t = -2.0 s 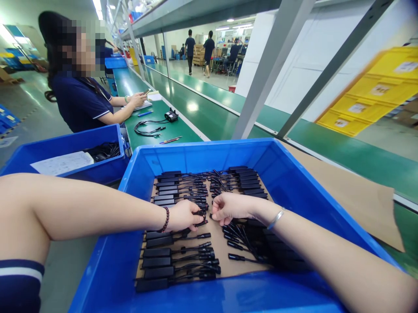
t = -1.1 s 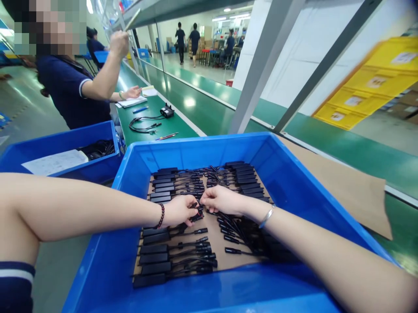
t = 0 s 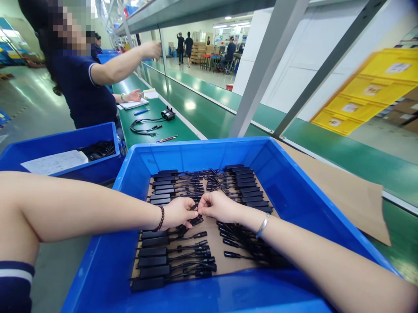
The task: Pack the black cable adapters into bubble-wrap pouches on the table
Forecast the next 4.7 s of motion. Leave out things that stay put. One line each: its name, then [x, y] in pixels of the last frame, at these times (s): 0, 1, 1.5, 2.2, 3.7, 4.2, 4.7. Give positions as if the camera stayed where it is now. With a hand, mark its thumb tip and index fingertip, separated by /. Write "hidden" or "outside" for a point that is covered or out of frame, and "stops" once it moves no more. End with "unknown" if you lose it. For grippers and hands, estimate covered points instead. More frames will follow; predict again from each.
left hand: [204, 216]/[197, 214] [205, 221]/[200, 216] [206, 226]/[202, 222] unknown
right hand: [201, 212]/[200, 212] [206, 212]/[205, 213] [231, 174]/[225, 176] outside outside unknown

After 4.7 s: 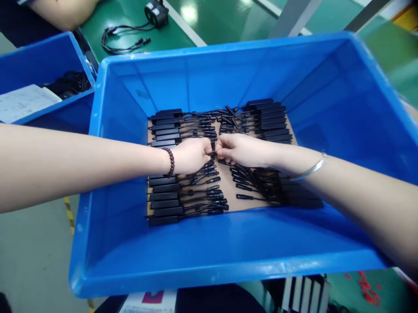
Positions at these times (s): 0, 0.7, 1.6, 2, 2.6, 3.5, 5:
bunch of black cable adapters: [208, 157] [207, 154] [206, 155] [205, 153] [201, 147] [188, 154] [188, 154]
bunch of black cable adapters: [195, 197] [195, 197] [195, 197] [195, 197] [195, 197] hidden [217, 201]
right hand: [217, 153]/[220, 155] [211, 149]/[211, 150] [212, 146]/[210, 148] [211, 146]/[209, 148] [221, 133]/[220, 133] [239, 111]/[229, 112] [232, 132]/[224, 130]

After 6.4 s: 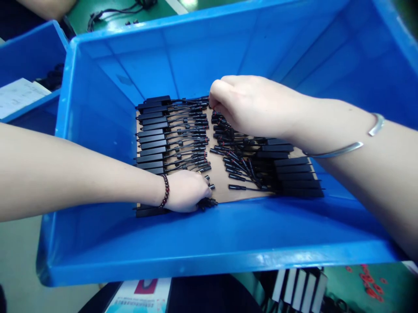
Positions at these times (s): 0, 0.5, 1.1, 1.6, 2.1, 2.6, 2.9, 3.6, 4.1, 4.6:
bunch of black cable adapters: [208, 188] [191, 167] [194, 163] [194, 160] stops
left hand: [196, 203]/[200, 201] [201, 182]/[203, 172] [204, 172]/[202, 167] [207, 167]/[201, 166] [206, 168]/[200, 168] [207, 169]/[201, 169] [207, 168]/[202, 168] [206, 169]/[204, 167] [206, 166]/[203, 163] [205, 164]/[202, 161]
right hand: [223, 112]/[213, 110] [215, 135]/[212, 136] [209, 167]/[210, 168] [206, 167]/[208, 168] [207, 166]/[210, 168] [208, 168]/[210, 169] [206, 168]/[207, 169] [210, 166]/[211, 167] [206, 158]/[207, 157] [206, 161]/[199, 159]

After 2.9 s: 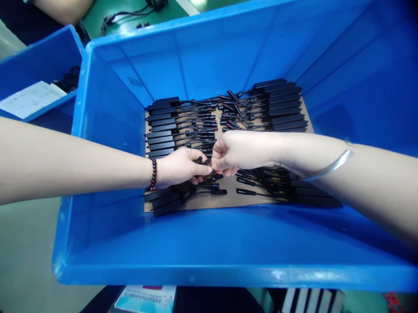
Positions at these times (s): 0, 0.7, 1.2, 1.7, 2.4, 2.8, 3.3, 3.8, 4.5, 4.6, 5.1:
bunch of black cable adapters: [203, 163] [204, 163] [204, 163] [202, 162] [203, 162] [203, 164] [202, 164] [203, 166] [205, 169] [205, 170] [208, 173]
handful of small red rings: hidden [217, 160] [216, 159] [212, 159] [212, 162] [212, 167] [217, 155] [208, 156] [210, 159] [210, 160] [215, 154]
left hand: [216, 172]/[210, 172] [215, 172]/[212, 170] [215, 170]/[211, 166] [213, 167]/[211, 164] [214, 167]/[210, 167] [215, 174]/[211, 171] [210, 170]/[208, 166] [207, 165]/[206, 161] [211, 164]/[206, 164] [211, 165]/[207, 165] [216, 169]/[213, 169]
right hand: [215, 171]/[216, 172] [219, 169]/[219, 170] [215, 161]/[216, 160] [215, 165]/[208, 162] [215, 168]/[214, 167] [213, 170]/[215, 168] [213, 157]/[211, 152] [211, 160]/[207, 151] [215, 160]/[212, 152] [214, 163]/[212, 152] [210, 156]/[214, 148]

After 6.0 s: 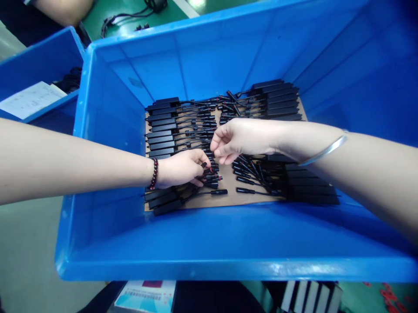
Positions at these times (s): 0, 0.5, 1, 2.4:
handful of small red rings: [215, 154] [213, 149] [209, 157] [208, 161]
right hand: [213, 160]/[214, 155] [208, 152]/[218, 157] [209, 162]/[207, 158] [213, 164]/[212, 166]

